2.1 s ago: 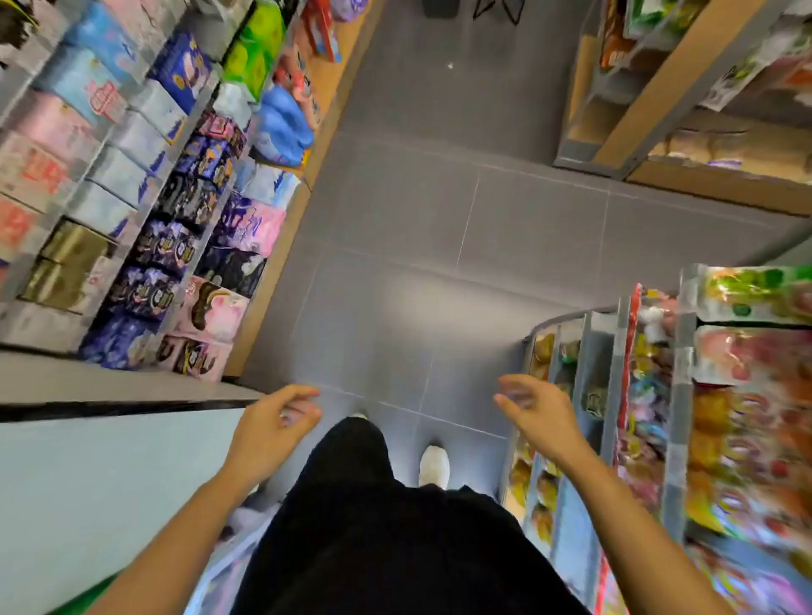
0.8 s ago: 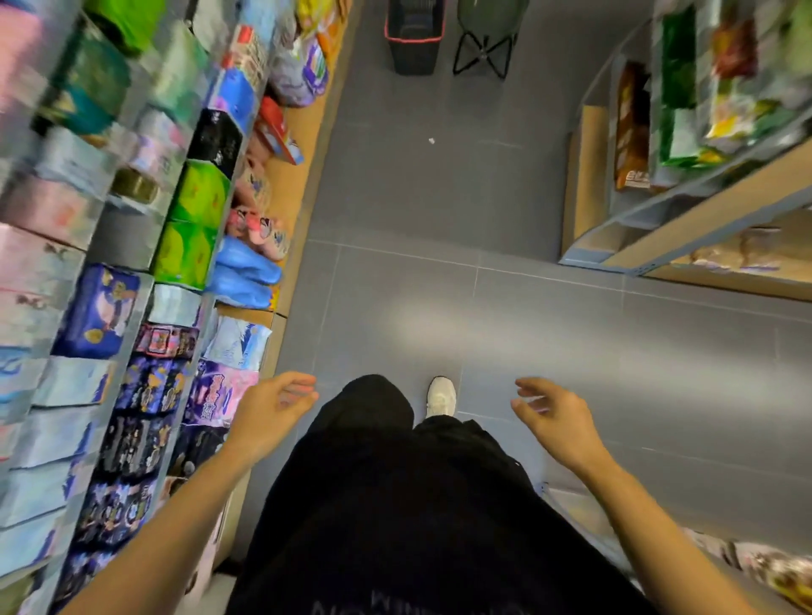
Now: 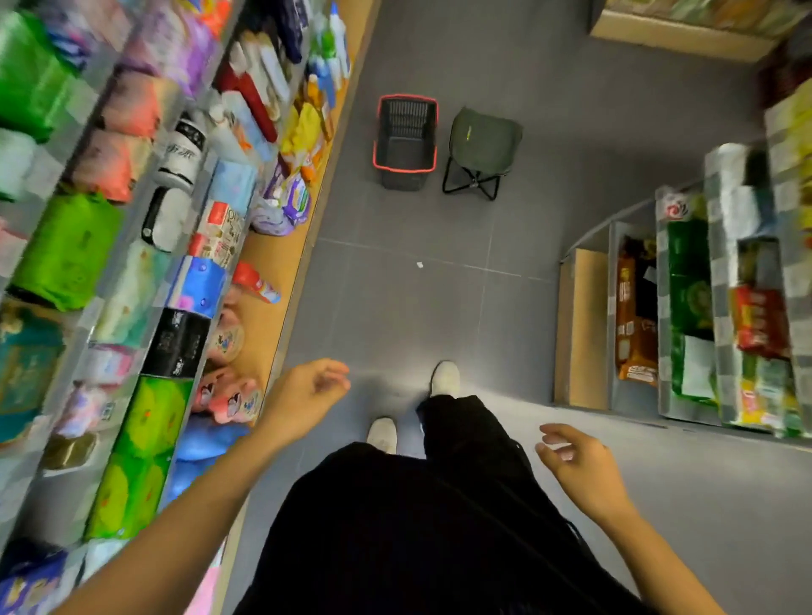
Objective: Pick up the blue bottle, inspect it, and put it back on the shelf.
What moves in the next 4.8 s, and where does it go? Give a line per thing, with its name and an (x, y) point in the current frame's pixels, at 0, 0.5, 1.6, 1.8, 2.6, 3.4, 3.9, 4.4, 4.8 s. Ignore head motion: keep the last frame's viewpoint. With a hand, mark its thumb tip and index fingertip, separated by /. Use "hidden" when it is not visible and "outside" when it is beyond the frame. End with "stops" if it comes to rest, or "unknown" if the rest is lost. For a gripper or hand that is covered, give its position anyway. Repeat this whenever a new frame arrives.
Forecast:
blue detergent bottle with white cap: hidden (322, 85) (322, 85) (322, 85) (322, 85) (325, 89) (355, 68) (384, 68) (393, 58)
left hand: (344, 387)/(348, 375) (390, 217)/(389, 211) outside outside (388, 15)/(385, 12) (338, 95)/(336, 98) (361, 71)/(343, 67) (385, 72)/(375, 65) (396, 59)/(386, 55)
right hand: (539, 449)/(539, 435) (562, 225)/(560, 221) outside outside outside (318, 87)/(315, 83) (346, 46)/(344, 44) (375, 45)/(374, 42) (380, 33)/(377, 32)

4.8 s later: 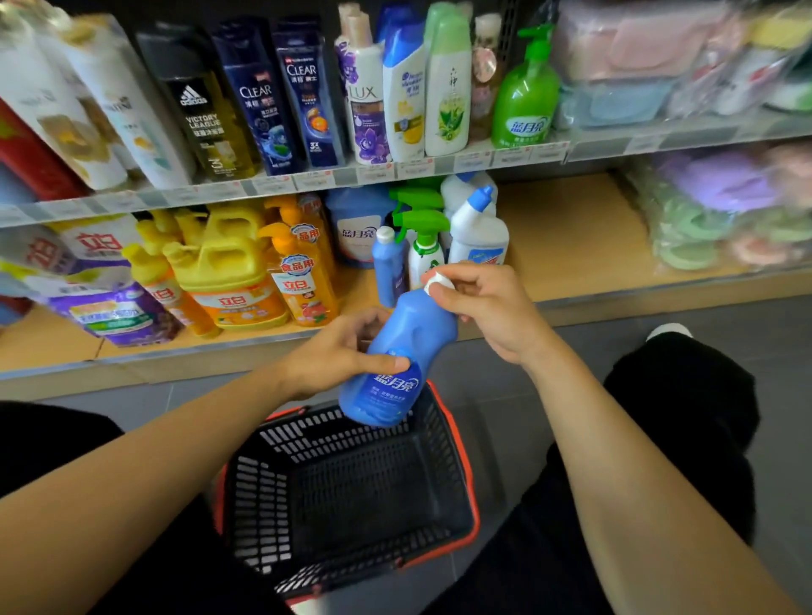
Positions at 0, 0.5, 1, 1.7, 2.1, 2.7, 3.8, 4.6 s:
blue detergent bottle with white cap: (400, 356) (389, 419) (367, 378) (300, 370) (319, 317) (331, 328) (336, 346) (328, 328)
left hand: (405, 365)/(407, 334) (392, 416)/(403, 397) (380, 408)/(355, 356) (318, 379)/(308, 329) (318, 317)/(322, 308) (315, 353)/(321, 304) (320, 343)/(326, 317) (306, 310)/(316, 273)
right hand: (431, 288)/(425, 278) (423, 335)/(404, 306) (398, 309)/(390, 309) (342, 267)/(320, 265) (345, 346)/(333, 305) (376, 344)/(356, 299) (341, 358)/(344, 319) (343, 323)/(354, 287)

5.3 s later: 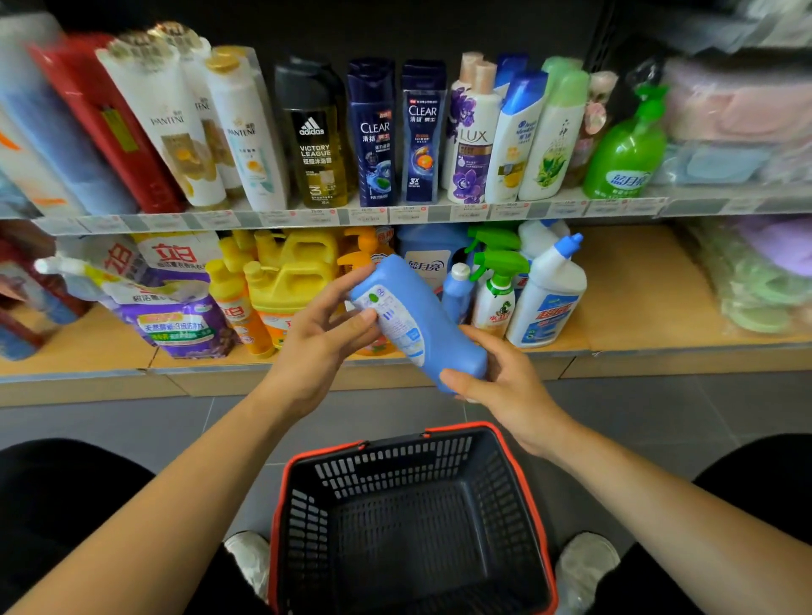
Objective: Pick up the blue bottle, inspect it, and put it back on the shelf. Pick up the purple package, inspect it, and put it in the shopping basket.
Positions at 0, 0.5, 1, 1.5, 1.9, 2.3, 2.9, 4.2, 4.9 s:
blue detergent bottle with white cap: (416, 322) (419, 318) (427, 306) (425, 330) (394, 384) (395, 415) stops
purple and white detergent pouch with yellow top: (171, 316) (171, 316) (171, 316) (171, 316) (171, 316) (171, 316) (171, 316) (166, 320) (227, 347)
left hand: (374, 314)/(372, 273) (368, 311)/(367, 276) (365, 319)/(358, 280) (371, 350)/(374, 343) (338, 408)/(341, 400) (297, 432)/(304, 424) (212, 319)/(217, 308) (58, 295)/(21, 283) (135, 295)/(133, 288)
right hand: (442, 375)/(448, 332) (482, 329)/(478, 323) (497, 315)/(484, 316) (465, 311)/(467, 291) (385, 371)/(384, 353) (389, 411)/(386, 394) (286, 364)/(275, 326) (144, 288)/(159, 301) (271, 309)/(278, 307)

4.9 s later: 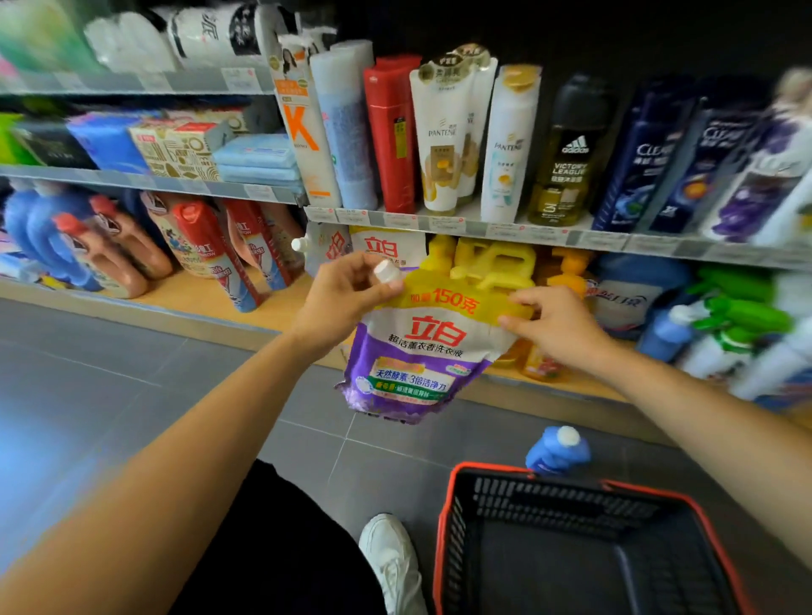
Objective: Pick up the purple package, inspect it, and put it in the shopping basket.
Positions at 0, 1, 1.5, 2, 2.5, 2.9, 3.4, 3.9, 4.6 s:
purple and white detergent pouch with yellow top: (424, 342) (613, 447) (594, 470) (608, 443) (625, 402) (629, 374) (547, 373) (582, 414) (621, 416)
left hand: (400, 286)/(395, 279) (624, 381)/(628, 363) (609, 377)/(613, 368) (607, 395)/(606, 357) (582, 429)/(560, 407) (542, 382)/(529, 397) (607, 331)/(618, 329) (618, 342)/(623, 340) (628, 477)/(652, 389)
right hand: (496, 320)/(500, 319) (646, 397)/(635, 404) (624, 407)/(635, 426) (639, 390)/(625, 390) (751, 347)/(754, 330) (808, 318)/(784, 336) (736, 347)/(755, 315) (677, 380)/(671, 374) (715, 359)/(710, 349)

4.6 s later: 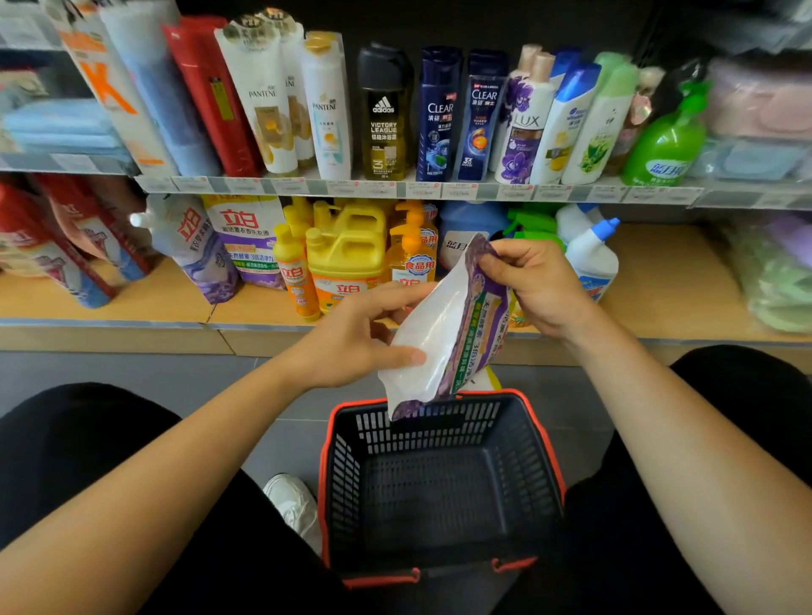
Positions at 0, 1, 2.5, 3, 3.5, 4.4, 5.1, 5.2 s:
purple and white detergent pouch with yellow top: (454, 332) (462, 305) (404, 282) (403, 290) (346, 324) (308, 383) (348, 391) (348, 391)
left hand: (423, 355)/(436, 287) (422, 371)/(437, 331) (394, 386)/(380, 365) (364, 360)/(369, 354) (272, 302)/(262, 320) (311, 335)/(302, 340) (200, 257)/(187, 264) (177, 240)/(149, 248)
right hand: (477, 259)/(466, 249) (491, 246)/(480, 242) (433, 236)/(424, 234) (438, 235)/(440, 227) (401, 309)/(410, 304) (332, 289)/(335, 241) (322, 276)/(333, 247) (323, 278)/(332, 246)

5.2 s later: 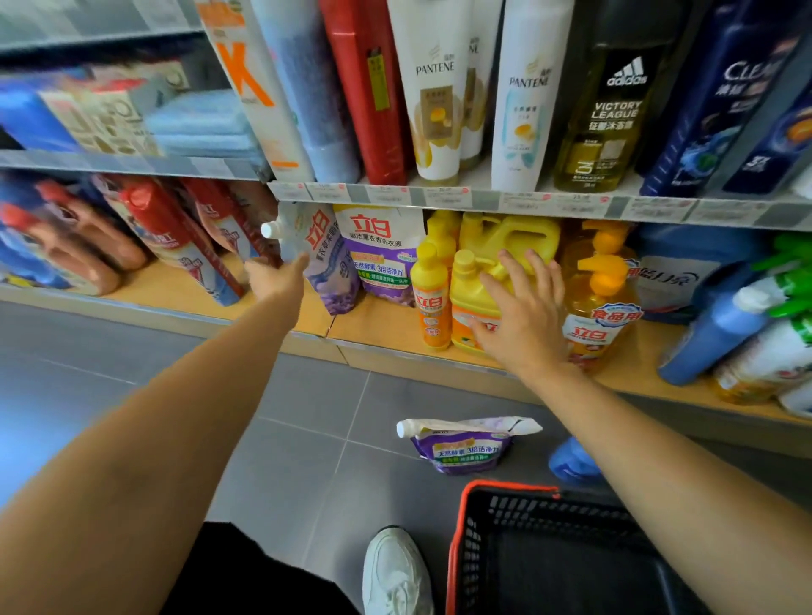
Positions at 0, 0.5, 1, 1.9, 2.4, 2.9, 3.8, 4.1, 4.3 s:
pale lavender fabric softener pouch: (320, 254) (309, 279) (330, 363) outside outside outside outside outside outside
left hand: (305, 251)/(277, 259) (274, 264)/(271, 276) (288, 289)/(276, 304) (753, 513)/(774, 464) (784, 554)/(783, 523) (802, 572)/(770, 548) (704, 510)/(711, 521) (670, 516)/(727, 503) (661, 504)/(710, 507)
right hand: (470, 317)/(486, 275) (477, 336)/(486, 271) (485, 313)/(492, 241) outside outside (806, 559)/outside (786, 567)/outside (787, 552)/(809, 582) (804, 544)/outside

